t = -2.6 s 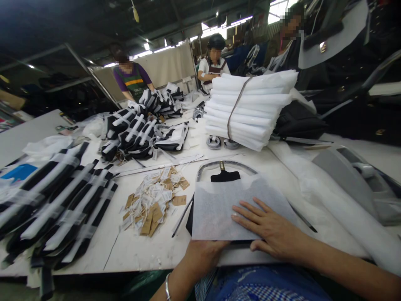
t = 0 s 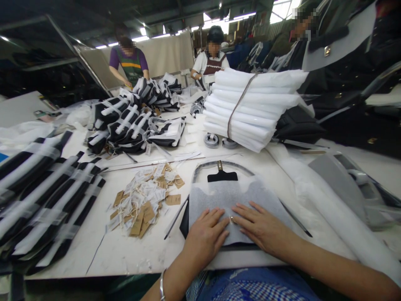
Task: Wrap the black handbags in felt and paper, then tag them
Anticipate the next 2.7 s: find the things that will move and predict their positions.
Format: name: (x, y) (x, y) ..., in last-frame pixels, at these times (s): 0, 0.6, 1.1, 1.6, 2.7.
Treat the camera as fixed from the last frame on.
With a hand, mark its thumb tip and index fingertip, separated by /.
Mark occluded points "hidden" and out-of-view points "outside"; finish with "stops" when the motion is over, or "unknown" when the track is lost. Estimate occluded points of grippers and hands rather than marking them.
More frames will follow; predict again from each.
black handbag: (228, 211) (228, 211) (228, 211) (230, 208) (231, 221)
thin white felt sheet: (232, 212) (232, 215) (227, 202) (229, 200) (233, 216)
left hand: (227, 232)/(231, 220) (225, 241)/(228, 213) (212, 203)/(214, 195) (216, 190)/(214, 191) (231, 237)/(233, 205)
right hand: (243, 228)/(230, 220) (248, 236)/(232, 211) (246, 203)/(237, 190) (245, 187)/(239, 187) (243, 210)/(234, 194)

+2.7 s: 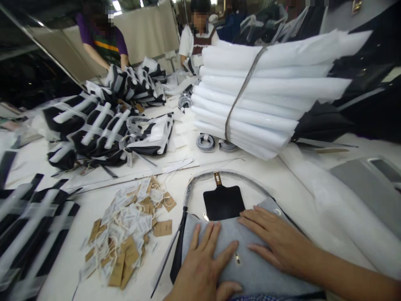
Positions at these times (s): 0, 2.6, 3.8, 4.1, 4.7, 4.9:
black handbag: (237, 251) (240, 257) (238, 258) (237, 259) (251, 285) (247, 282)
flat white foam pad: hidden hidden (164, 137) (225, 200) (244, 247) (258, 264)
left hand: (240, 294)/(239, 243) outside/(253, 288) unknown
right hand: (252, 245)/(239, 222) (241, 259)/(240, 263) (167, 127)/(167, 126) (205, 190)/(199, 180) (252, 266)/(232, 240) (243, 280)/(226, 253)

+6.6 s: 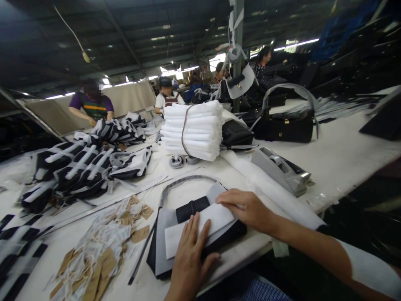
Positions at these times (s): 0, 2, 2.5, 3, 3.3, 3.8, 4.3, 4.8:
white foam roll: hidden (189, 109) (193, 111) (254, 215) (232, 247) (214, 248) (202, 256) (206, 253)
right hand: (225, 206)/(217, 206) (206, 111)/(205, 105) (218, 118)/(219, 118) (280, 179)/(271, 173) (265, 235)/(253, 228) (249, 231)/(245, 219) (239, 228)/(223, 226) (258, 237)/(252, 225)

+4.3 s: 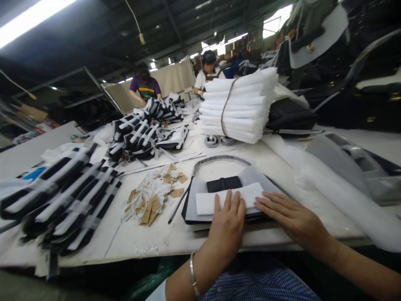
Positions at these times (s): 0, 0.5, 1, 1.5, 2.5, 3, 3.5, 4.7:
black handbag: (229, 201) (229, 203) (229, 206) (229, 209) (216, 193) (215, 190) (212, 187) (228, 194)
flat white foam pad: (229, 199) (229, 200) (224, 202) (218, 202) (207, 191) (205, 188) (204, 186) (221, 188)
white foam roll: (229, 224) (233, 223) (249, 222) (252, 212) (238, 192) (236, 189) hidden (200, 220)
left hand: (244, 218)/(244, 201) (243, 216)/(252, 201) (237, 217)/(250, 204) (231, 215)/(239, 198) (215, 202)/(225, 181) (214, 200)/(222, 179) (212, 198)/(218, 177) (230, 198)/(243, 185)
right hand: (274, 213)/(256, 205) (297, 227)/(291, 215) (281, 220)/(266, 212) (277, 207)/(264, 206) (257, 225)/(251, 204) (260, 186)/(257, 174) unknown

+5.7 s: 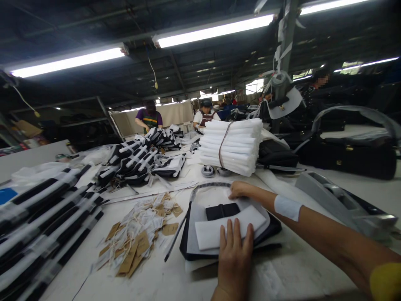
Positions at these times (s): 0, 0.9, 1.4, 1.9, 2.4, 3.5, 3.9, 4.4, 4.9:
flat white foam pad: (229, 227) (229, 228) (222, 232) stops
translucent paper strip: (231, 192) (250, 204) (235, 185) (249, 209) (258, 237) (261, 239) (261, 242) (254, 232) (257, 229)
left hand: (247, 240)/(251, 225) (243, 240)/(250, 225) (239, 245)/(244, 229) (240, 246)/(243, 228) (233, 245)/(240, 228) (246, 260)/(255, 236) (250, 260)/(253, 236) (245, 260)/(251, 231) (254, 246)/(252, 230)
right hand: (224, 190)/(225, 188) (249, 205)/(242, 206) (233, 177)/(231, 184) (258, 214)/(246, 215) (274, 242)/(254, 236) (248, 219)/(239, 215) (229, 211)/(232, 213) (269, 241)/(256, 226) (290, 273)/(276, 242)

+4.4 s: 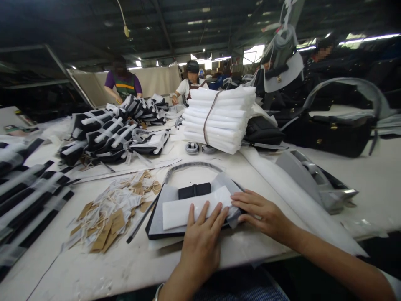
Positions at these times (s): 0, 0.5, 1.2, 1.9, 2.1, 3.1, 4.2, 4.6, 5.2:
translucent paper strip: (231, 209) (234, 205) (234, 207) (261, 284) (261, 270) (230, 205) (228, 202) stops
left hand: (219, 233)/(228, 208) (229, 220)/(229, 206) (228, 221)/(229, 207) (226, 220)/(229, 206) (227, 220)/(230, 207) (224, 221)/(227, 211) (217, 222)/(229, 210) stops
right hand: (243, 217)/(233, 204) (257, 242)/(250, 218) (260, 241)/(242, 238) (271, 281)/(253, 277) (267, 262)/(250, 262) (222, 200)/(225, 198) (331, 163)/(344, 173) (352, 158)/(340, 172) (368, 213)/(361, 216)

